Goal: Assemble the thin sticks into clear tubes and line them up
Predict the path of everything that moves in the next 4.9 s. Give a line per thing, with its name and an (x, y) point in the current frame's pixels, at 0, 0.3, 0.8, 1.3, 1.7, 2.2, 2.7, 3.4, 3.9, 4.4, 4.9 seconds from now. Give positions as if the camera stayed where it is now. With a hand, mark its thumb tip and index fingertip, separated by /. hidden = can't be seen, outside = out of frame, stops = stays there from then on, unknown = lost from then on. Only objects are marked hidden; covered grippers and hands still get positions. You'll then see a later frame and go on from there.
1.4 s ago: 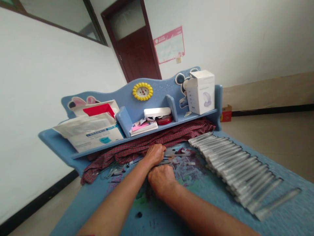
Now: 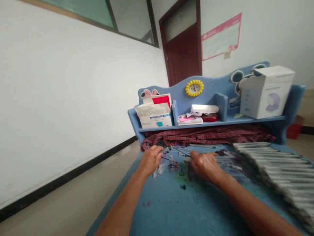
clear pen tube with grey grip: hidden hidden hidden (195, 156) (185, 154) (166, 153) (163, 154) (173, 161) (177, 166) (178, 168) (180, 171)
thin pen refill stick: (168, 158) (165, 159) (166, 159) (177, 157) (177, 157) hidden hidden hidden hidden hidden hidden
small black pen tip: (184, 187) (184, 187) (184, 187) (184, 187) (184, 187) (184, 187) (184, 187) (184, 157) (185, 158) (187, 162) hidden
left hand: (161, 154)/(164, 151) (159, 156)/(163, 152) (160, 157)/(164, 154) (167, 161)/(170, 159) (172, 163)/(174, 161) (169, 156)/(167, 155) (167, 153)/(166, 152) (177, 164)/(176, 162) (181, 169)/(181, 168) (180, 173)/(180, 174) (179, 175)/(181, 177)
right hand: (194, 159)/(194, 160) (194, 162)/(195, 164) (195, 163)/(195, 165) (196, 162)/(194, 164) (192, 159)/(189, 157) (191, 163)/(191, 166) (194, 168)/(194, 170) (187, 160)/(187, 160) (186, 159)/(186, 159) (186, 164)/(188, 165) (186, 167)/(191, 172)

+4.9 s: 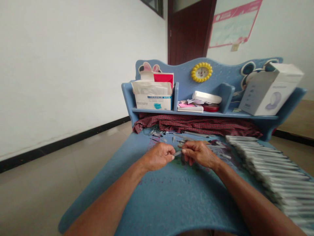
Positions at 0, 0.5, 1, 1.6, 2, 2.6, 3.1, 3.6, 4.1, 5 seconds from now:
clear pen tube with grey grip: (175, 155) (176, 154) (176, 155) (174, 153) (164, 162) (161, 159) (160, 157) (158, 156) (160, 157) (161, 163)
left hand: (174, 158)/(175, 161) (174, 158)/(175, 161) (174, 157)/(174, 161) (175, 156)/(174, 160) (172, 161)/(173, 163) (169, 157)/(170, 157) (169, 155)/(169, 155) (167, 153)/(167, 154) (168, 156)/(169, 156) (167, 164)/(171, 166)
right hand: (182, 151)/(185, 157) (181, 149)/(188, 159) (181, 149)/(188, 159) (180, 148)/(184, 156) (181, 155)/(181, 157) (185, 162)/(184, 162) (188, 156)/(186, 157) (209, 139)/(211, 136) (185, 153)/(186, 152) (184, 158)/(183, 159)

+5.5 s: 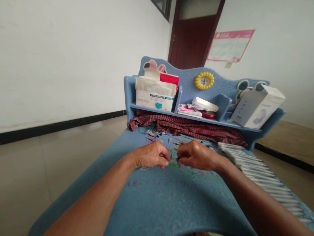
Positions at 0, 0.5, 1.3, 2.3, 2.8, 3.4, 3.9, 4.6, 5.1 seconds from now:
clear pen tube with grey grip: (160, 164) (168, 158) (172, 155) (172, 153) (186, 158) (188, 159) (187, 149) (172, 152) (171, 154)
left hand: (166, 166)/(170, 168) (169, 162)/(170, 163) (170, 158)/(168, 160) (170, 158)/(172, 159) (180, 161)/(180, 162) (182, 166)/(184, 166) (147, 149)/(142, 152) (142, 158)/(143, 156) (154, 159)/(153, 156)
right hand: (182, 161)/(182, 163) (179, 156)/(181, 161) (179, 149)/(182, 159) (178, 154)/(183, 162) (185, 152)/(190, 166) (185, 160)/(191, 168) (189, 149)/(193, 155) (187, 153)/(190, 155) (186, 154)/(189, 157)

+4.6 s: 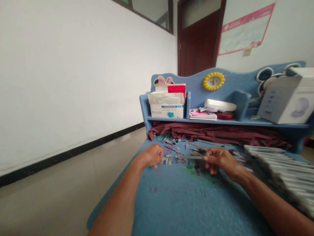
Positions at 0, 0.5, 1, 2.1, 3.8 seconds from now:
clear pen tube with grey grip: (187, 157) (187, 159) (187, 155) (186, 149) (264, 136)
left hand: (161, 163)/(162, 162) (171, 165)/(170, 162) (174, 152)/(173, 152) (177, 145)/(175, 146) (174, 148)/(173, 150)
right hand: (203, 158)/(208, 160) (202, 159)/(207, 162) (202, 159)/(203, 163) (198, 157)/(198, 159) (276, 140)/(271, 142)

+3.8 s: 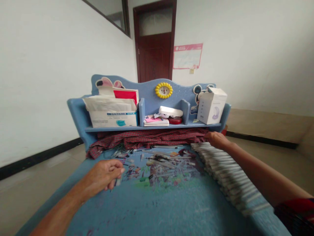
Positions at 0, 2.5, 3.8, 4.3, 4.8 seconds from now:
clear pen tube with grey grip: hidden (154, 164) (146, 166) (135, 164) (135, 167)
thin pen refill stick: hidden (131, 171) (138, 170) hidden hidden
left hand: (123, 169)/(122, 172) (125, 176)/(128, 176) (132, 179)/(133, 183) (133, 174)/(134, 176) (134, 176)/(134, 180)
right hand: (208, 140)/(206, 142) (162, 167)/(161, 165) (156, 166)/(156, 168) (150, 181)/(155, 179) (155, 182)/(155, 183)

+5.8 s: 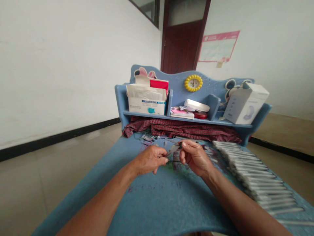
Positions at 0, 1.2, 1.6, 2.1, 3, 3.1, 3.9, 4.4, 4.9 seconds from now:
clear pen tube with grey grip: (171, 151) (171, 165) (171, 167) (170, 168) (169, 160) (169, 162) (171, 165) (173, 160) (174, 161)
left hand: (168, 162)/(167, 166) (167, 175)/(165, 178) (165, 174)/(165, 178) (165, 176)/(161, 181) (164, 169)/(161, 170) (163, 170)/(160, 172) (165, 174)/(163, 175) (165, 163)/(166, 164) (170, 167)/(167, 170)
right hand: (183, 145)/(179, 145) (184, 161)/(186, 166) (180, 163)/(189, 172) (181, 163)/(183, 167) (180, 156)/(183, 162) (180, 158)/(183, 164) (180, 160)/(185, 167) (179, 154)/(184, 163) (179, 153)/(184, 163)

